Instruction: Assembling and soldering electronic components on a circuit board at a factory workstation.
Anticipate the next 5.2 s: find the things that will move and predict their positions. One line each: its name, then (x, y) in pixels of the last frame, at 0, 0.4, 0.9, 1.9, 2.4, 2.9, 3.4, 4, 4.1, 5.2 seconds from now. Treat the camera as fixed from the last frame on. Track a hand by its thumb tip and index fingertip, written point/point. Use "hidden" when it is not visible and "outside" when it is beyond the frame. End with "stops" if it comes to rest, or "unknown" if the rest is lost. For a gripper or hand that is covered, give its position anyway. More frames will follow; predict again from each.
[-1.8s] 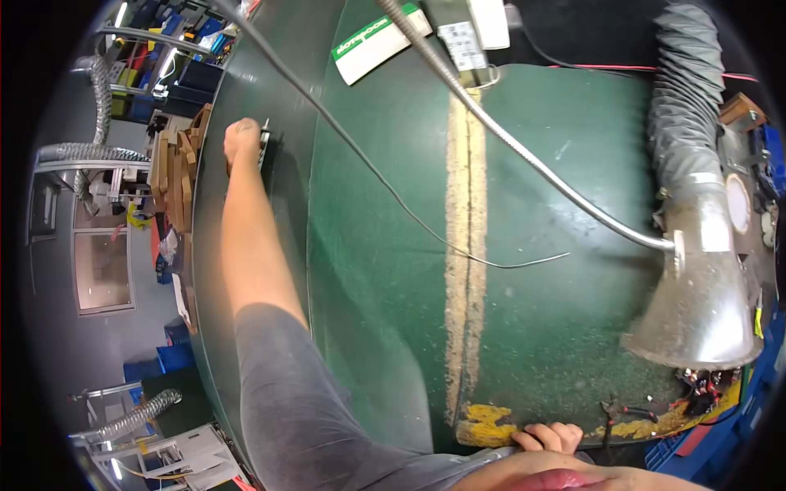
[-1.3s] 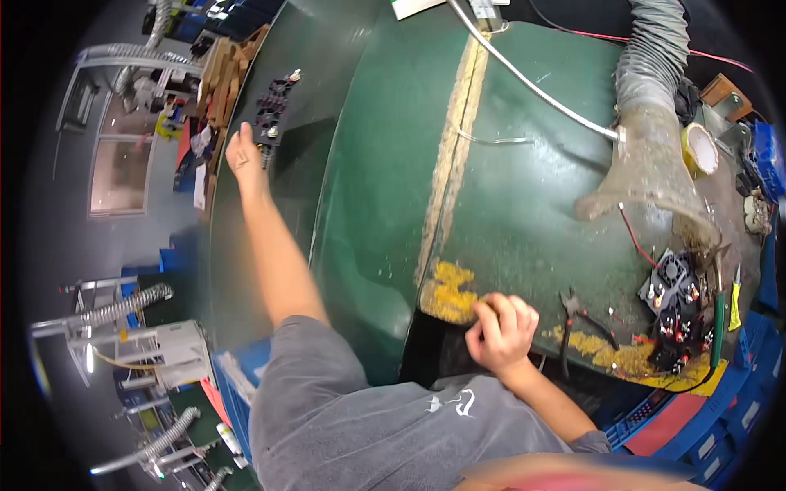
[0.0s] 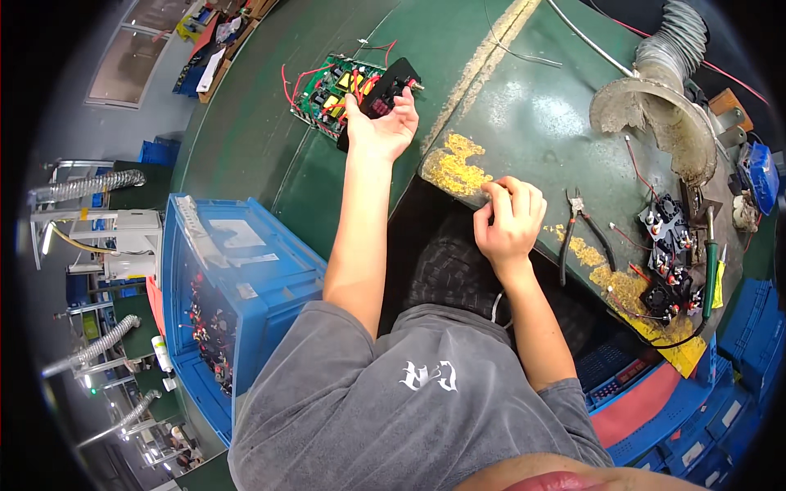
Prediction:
green circuit board with black end panel and red wires: (348, 96) (347, 94) (358, 102) (480, 187) (463, 153) (466, 140) (461, 138) (517, 157) stops
left hand: (347, 93)/(404, 92) (369, 86)/(391, 84) (368, 124)/(385, 126) (373, 270)/(400, 268) (347, 215)/(368, 226) (346, 175)/(362, 189) (358, 125)/(357, 139) (359, 27)/(369, 17) (396, 35)/(409, 25) (556, 99)/(575, 101)
right hand: (492, 205)/(491, 187) (495, 203)/(492, 187) (494, 205)/(495, 188) (584, 171)/(598, 135) (576, 186)/(586, 160) (552, 178)/(559, 150) (506, 158)/(520, 139) (563, 392)/(559, 369) (595, 409)/(593, 385) (616, 448)/(635, 454)

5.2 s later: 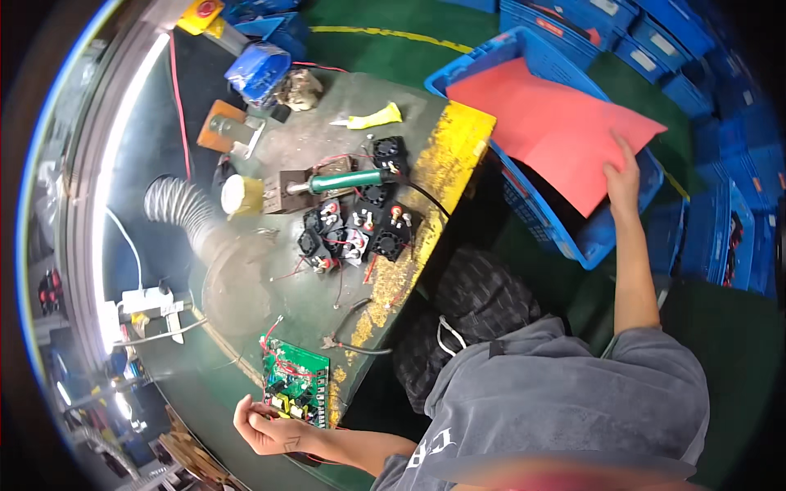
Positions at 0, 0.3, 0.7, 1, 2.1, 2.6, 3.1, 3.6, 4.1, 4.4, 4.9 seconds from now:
pink foam sheet: (555, 125) (612, 82) (526, 187) (553, 169) (642, 199) (654, 250) (597, 325) (543, 248) (516, 253) (531, 257) (539, 260)
blue plastic crate of black panels: (547, 147) (547, 147) (547, 147) (547, 147) (547, 147) (561, 180) (574, 162) (568, 142) (553, 161) (566, 168) (571, 162)
left hand: (249, 408)/(246, 392) (366, 359)/(359, 335) (502, 301)/(487, 220) (496, 234)/(479, 195) (644, 232)/(614, 185) (581, 258)/(562, 263) (588, 246)/(562, 246) (582, 205)/(577, 207) (577, 220)/(578, 235) (574, 248)/(557, 248) (584, 233)/(555, 242)
right hand: (608, 167)/(612, 133) (645, 147)/(635, 98) (587, 284)/(558, 272) (560, 251)/(568, 219) (604, 249)/(610, 213) (653, 260)/(661, 253) (584, 311)/(581, 307) (556, 269)/(552, 245) (547, 262)/(548, 241) (557, 278)/(562, 257) (561, 272)/(571, 256)

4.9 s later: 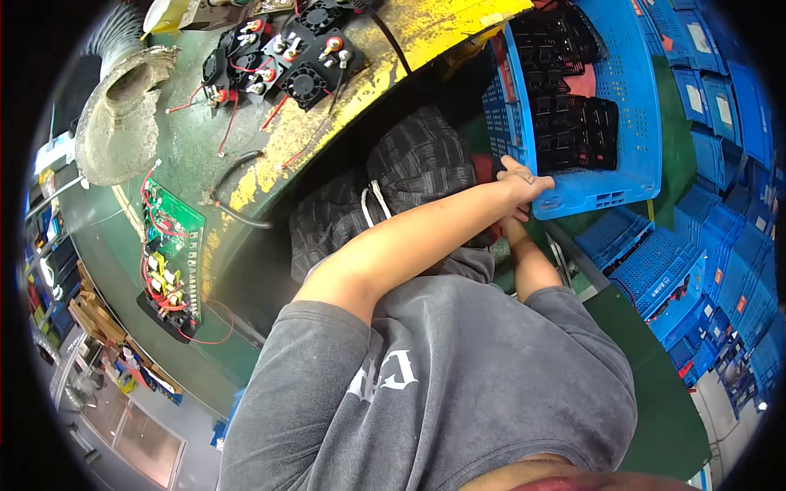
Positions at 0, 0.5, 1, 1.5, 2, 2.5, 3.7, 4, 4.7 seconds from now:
pink foam sheet: (486, 178) (497, 232) (668, 258) hidden outside outside outside outside hidden
blue plastic crate of black panels: (571, 108) (570, 103) (606, 94) (566, 95) stops
left hand: (552, 182)/(515, 171) (548, 184)/(507, 153) (558, 174)/(546, 110) (548, 147)/(557, 125) (555, 165)/(557, 156) (546, 159)/(548, 149) (536, 171)/(528, 168) (548, 175)/(539, 170) (539, 141)/(541, 131)
right hand: (503, 202)/(521, 192) (530, 215)/(545, 213) (664, 243)/(674, 249) unknown

